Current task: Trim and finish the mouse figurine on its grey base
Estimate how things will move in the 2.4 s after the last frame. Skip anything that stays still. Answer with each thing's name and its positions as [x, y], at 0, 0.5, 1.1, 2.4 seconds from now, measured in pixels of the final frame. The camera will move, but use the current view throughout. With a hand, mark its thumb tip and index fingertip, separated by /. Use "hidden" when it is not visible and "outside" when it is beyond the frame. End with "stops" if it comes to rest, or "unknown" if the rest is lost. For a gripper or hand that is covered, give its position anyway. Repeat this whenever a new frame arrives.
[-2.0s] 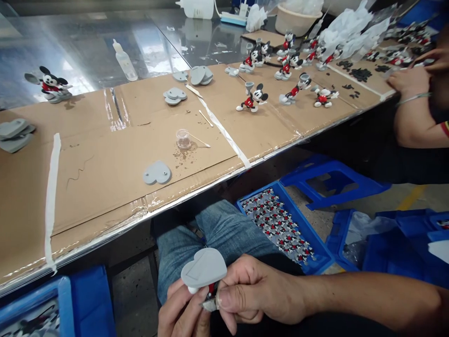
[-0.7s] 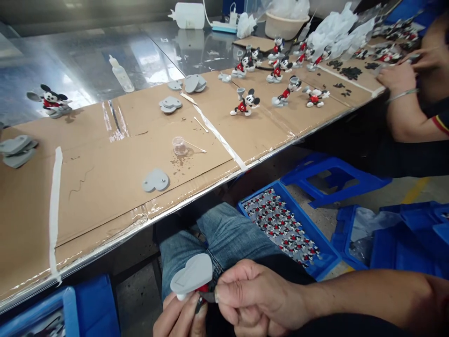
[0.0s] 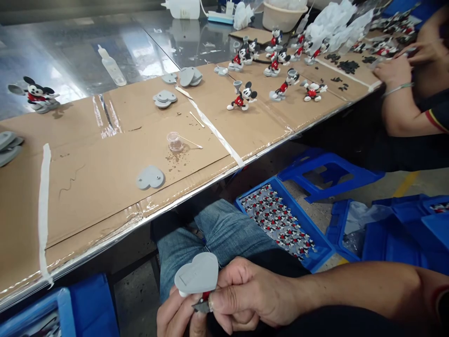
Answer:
mouse figurine on grey heart-shaped base: [200, 285] [199, 291] [198, 279] [199, 263]
craft knife with white taped handle: [204, 306] [214, 275] [224, 244] [225, 260]
left hand: [195, 300]/[198, 296] [191, 297]/[197, 299] [184, 278]/[179, 272] [199, 282]/[199, 277]
right hand: [210, 303]/[230, 325] [212, 280]/[231, 301] [220, 246]/[227, 274] [204, 275]/[218, 277]

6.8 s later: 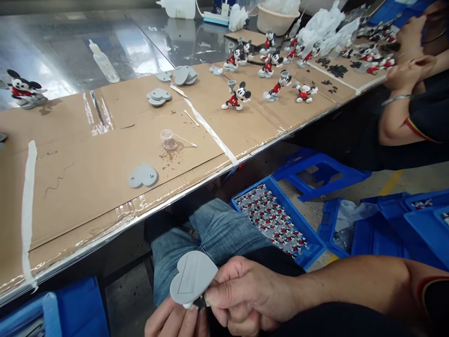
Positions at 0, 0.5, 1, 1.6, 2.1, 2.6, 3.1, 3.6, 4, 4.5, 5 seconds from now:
mouse figurine on grey heart-shaped base: hidden hidden hidden [198, 273] [188, 274] [194, 271] [188, 273] [187, 277] [194, 280] stops
craft knife with white taped handle: [202, 301] [204, 307] [222, 289] [222, 267] [218, 285] [221, 269] [226, 275] [200, 305] stops
right hand: [205, 300]/[227, 315] [213, 308]/[230, 314] outside/[226, 308] [204, 282]/[222, 285] [204, 310]/[228, 312] [199, 283]/[216, 291] [209, 292]/[232, 292] [198, 306]/[225, 324] [196, 303]/[223, 323] [197, 306]/[226, 325] [198, 303]/[228, 318]

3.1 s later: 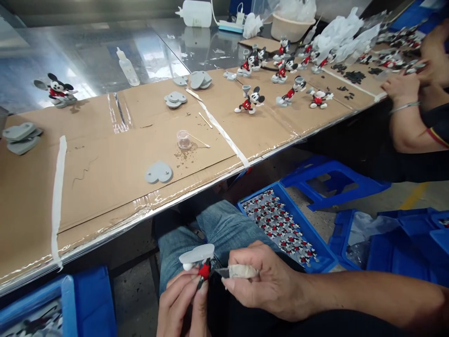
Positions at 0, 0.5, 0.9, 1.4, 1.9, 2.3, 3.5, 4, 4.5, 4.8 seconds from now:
mouse figurine on grey heart-shaped base: [201, 266] [199, 271] [204, 275] [207, 276] [205, 276] [202, 274] hidden [200, 251] [216, 238] [215, 243]
craft knife with white taped handle: [238, 271] [212, 297] [208, 296] [210, 300] [211, 298] [212, 291] [245, 133] stops
left hand: [201, 280]/[203, 279] [197, 285]/[197, 284] [199, 291]/[202, 291] [198, 290]/[202, 290] [198, 294]/[202, 297] [201, 289]/[202, 292] unknown
right hand: [222, 285]/[244, 287] [213, 295]/[238, 317] [212, 292]/[235, 316] [213, 294]/[239, 318] [213, 292]/[240, 312] [217, 284]/[239, 304] [247, 127]/[248, 130] [220, 267]/[200, 273] [213, 228]/[212, 241] [210, 237]/[213, 243]

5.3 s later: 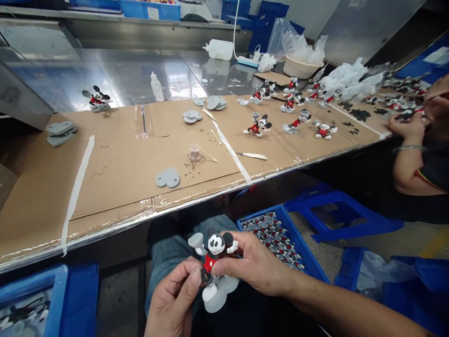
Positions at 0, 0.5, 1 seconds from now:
mouse figurine on grey heart-shaped base: [214, 266] [215, 255] [207, 268]
left hand: [202, 267]/[206, 275] [198, 269]/[199, 271] [194, 273]/[203, 287]
right hand: [206, 276]/[216, 266] [210, 247]/[215, 260] [202, 263]/[205, 274]

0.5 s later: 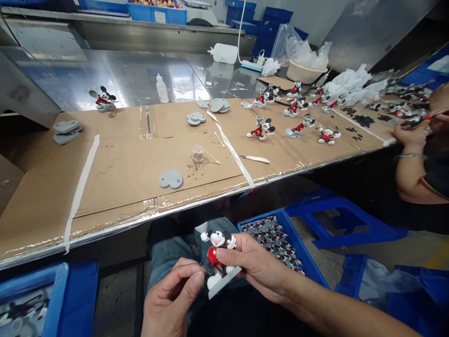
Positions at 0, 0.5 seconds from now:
mouse figurine on grey heart-shaped base: [217, 257] [210, 270]
left hand: [200, 272]/[200, 273] [197, 275]/[204, 290]
right hand: [214, 249]/[217, 263] [205, 265]/[208, 277]

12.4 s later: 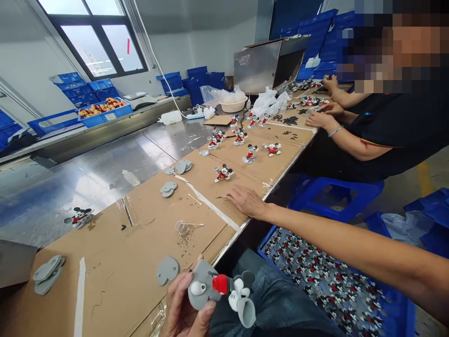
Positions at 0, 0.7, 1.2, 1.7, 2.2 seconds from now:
mouse figurine on grey heart-shaped base: hidden [216, 283] [221, 285] [221, 288] [221, 291]
craft knife with white taped handle: [227, 197] [237, 286] [231, 296] [242, 290] [253, 285]
right hand: [225, 196]/[227, 200] [242, 290]/[245, 301] [250, 303]/[259, 329] [270, 325]/outside [249, 286]/[252, 293]

